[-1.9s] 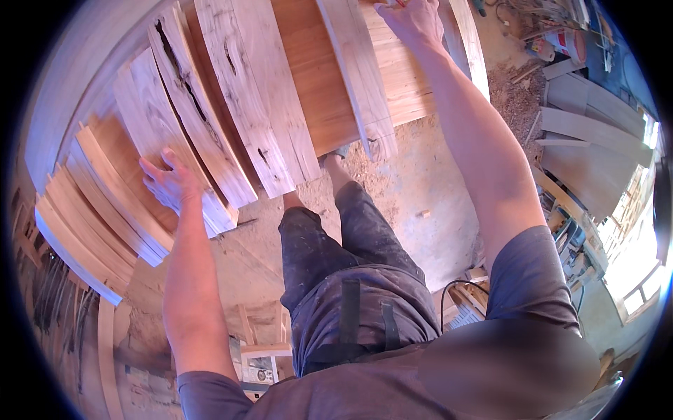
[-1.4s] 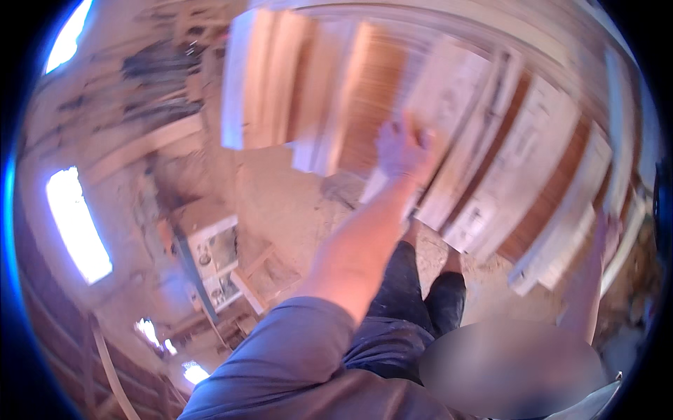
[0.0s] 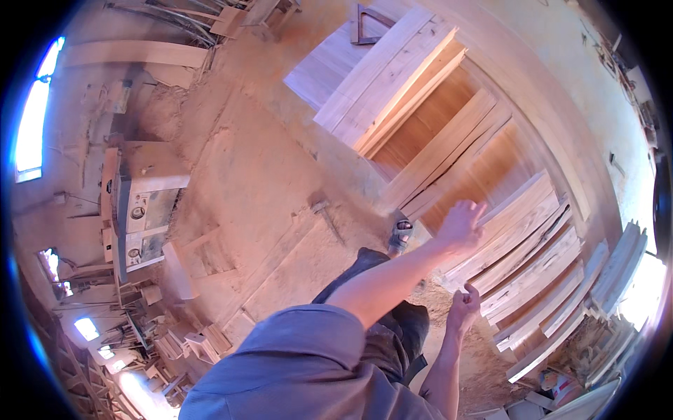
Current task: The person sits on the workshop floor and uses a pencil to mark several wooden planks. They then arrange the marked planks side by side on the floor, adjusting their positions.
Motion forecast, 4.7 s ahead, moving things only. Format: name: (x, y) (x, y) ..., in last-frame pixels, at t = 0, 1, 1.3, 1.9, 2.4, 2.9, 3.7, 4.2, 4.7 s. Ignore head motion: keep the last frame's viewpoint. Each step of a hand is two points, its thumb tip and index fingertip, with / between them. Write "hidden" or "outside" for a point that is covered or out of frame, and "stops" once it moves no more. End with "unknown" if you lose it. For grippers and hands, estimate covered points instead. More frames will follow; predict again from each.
pair of pale planks with small knots: (381, 76) (386, 66) (322, 66) (316, 72) (303, 65) stops
pair of pale smooth planks: (408, 97) (408, 97) (408, 97) (408, 97) (389, 99) (322, 63) (326, 73) stops
pale plank with small knots: (396, 112) (396, 112) (396, 112) (396, 112) (396, 112) (396, 112) (400, 93) (388, 79) (381, 84)
plain plank with tenon: (416, 126) (416, 126) (416, 126) (416, 126) (416, 126) (416, 126) (416, 126) (416, 126) (417, 104)
left hand: (481, 230)/(480, 202) (398, 91)/(376, 56) (324, 88)/(303, 68) (335, 85)/(307, 64) (415, 107)/(407, 62) (335, 71)/(305, 42) (398, 115)/(390, 92) (375, 106)/(370, 86) (413, 123)/(413, 95)
right hand: (459, 292)/(465, 285) (439, 184)/(446, 174) (436, 184)/(444, 172) (440, 183)/(446, 169) (434, 179)/(444, 168) (433, 179)/(443, 167) (429, 185)/(441, 173) (431, 182)/(441, 172) (426, 178)/(438, 168)

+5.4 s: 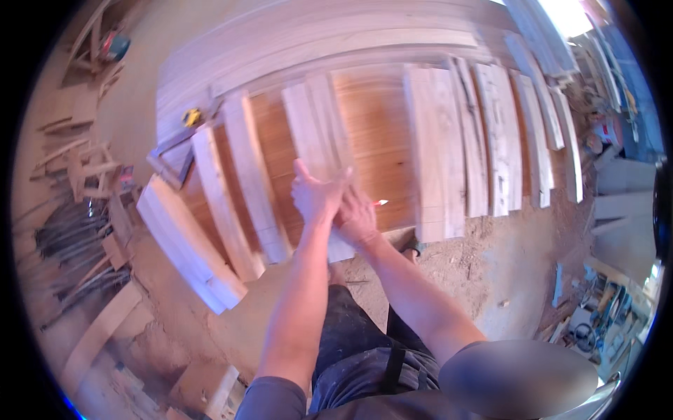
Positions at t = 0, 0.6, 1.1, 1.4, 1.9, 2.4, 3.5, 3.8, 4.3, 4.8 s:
pair of planks with a thin split: (321, 157) (321, 158) (340, 105) (343, 15) (329, 16) (359, 14) stops
pair of planks with wavy grain: (435, 152) (435, 152) (435, 152) (435, 152) (435, 152) (428, 136) outside outside outside outside
plank with a long dark crack: (470, 136) (470, 136) (470, 136) (470, 136) (470, 136) (470, 136) (470, 136) (470, 136) (458, 113) (465, 115)
knotty plank with short cracks: (493, 140) (493, 140) (493, 140) (493, 140) (493, 140) (493, 140) (493, 140) (493, 140) (493, 140) (486, 116)
smooth pale tenoned plank: (510, 140) (510, 140) (510, 140) (510, 140) (510, 140) (510, 140) (510, 140) (510, 140) (510, 140) (497, 131)
left hand: (349, 171)/(296, 161) (342, 181)/(291, 167) (353, 126)/(298, 106) (330, 40)/outside (314, 27)/outside (455, 169)/(406, 136) (324, 19)/outside (301, 12)/outside (481, 146)/(434, 121) (491, 154)/(448, 122)
right hand: (333, 207)/(333, 197) (497, 127)/(501, 117) (496, 135)/(501, 123) (500, 139)/(503, 125) (497, 137)/(501, 121) (498, 133)/(502, 120) (496, 141)/(500, 127) (495, 136)/(501, 122) (496, 134)/(505, 123) (500, 191)/(507, 187)

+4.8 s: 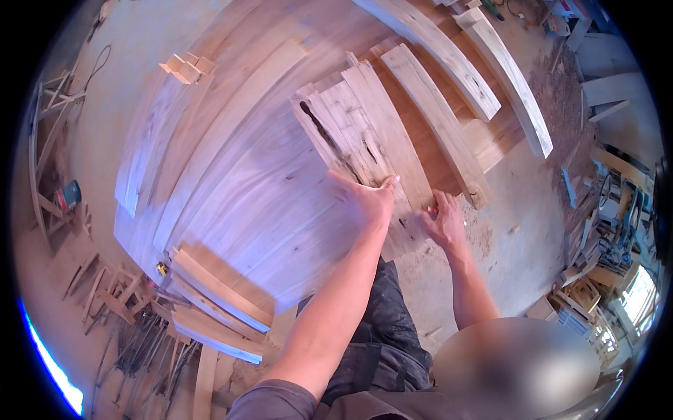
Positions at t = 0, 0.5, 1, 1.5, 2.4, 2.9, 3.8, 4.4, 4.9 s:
plank with a long dark crack: (336, 163) (336, 165) (327, 168) (289, 185) (129, 129) (125, 142) (128, 107) stops
knotty plank with short cracks: (361, 152) (364, 157) (355, 163) (316, 176) (147, 127) (137, 145) (138, 184) stops
smooth pale tenoned plank: (394, 142) (399, 141) (403, 139) (405, 132) (415, 132) (264, 110) (128, 116) stops
tenoned plank with a knot at one end: (436, 121) (436, 121) (436, 121) (436, 121) (436, 121) (436, 121) (436, 121) (428, 105) (425, 106)
left hand: (393, 180)/(325, 177) (394, 180)/(330, 183) (378, 191)/(324, 169) (337, 207)/(290, 179) (151, 162)/(124, 121) (150, 154)/(115, 129) (128, 147)/(107, 143) (116, 154)/(104, 146) (228, 158)/(226, 141)
right hand: (420, 212)/(433, 195) (448, 211)/(436, 215) (452, 217)/(448, 228) (414, 159)/(429, 140) (428, 153)/(438, 141) (295, 131)/(304, 111) (219, 79)/(206, 56) (442, 163)/(458, 137) (438, 162)/(451, 136)

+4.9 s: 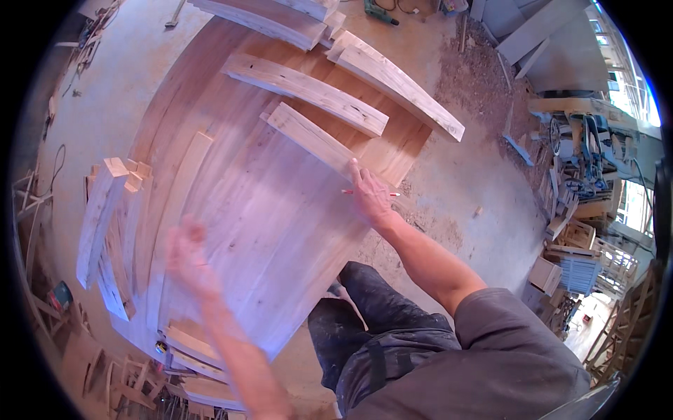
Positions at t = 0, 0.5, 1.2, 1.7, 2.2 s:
tenoned plank with a knot at one end: (321, 147) (340, 161) stops
pale plank with dark blemishes: (307, 92) (307, 92) (317, 91) (374, 136) (367, 188)
left hand: (174, 245)/(170, 232) outside (379, 354)/(369, 342) (422, 156)/(378, 171) (418, 216)/(383, 221)
right hand: (351, 190)/(354, 162) (414, 214)/(408, 203) (366, 130)/(375, 107) (430, 187)/(436, 167) (435, 114)/(435, 98)

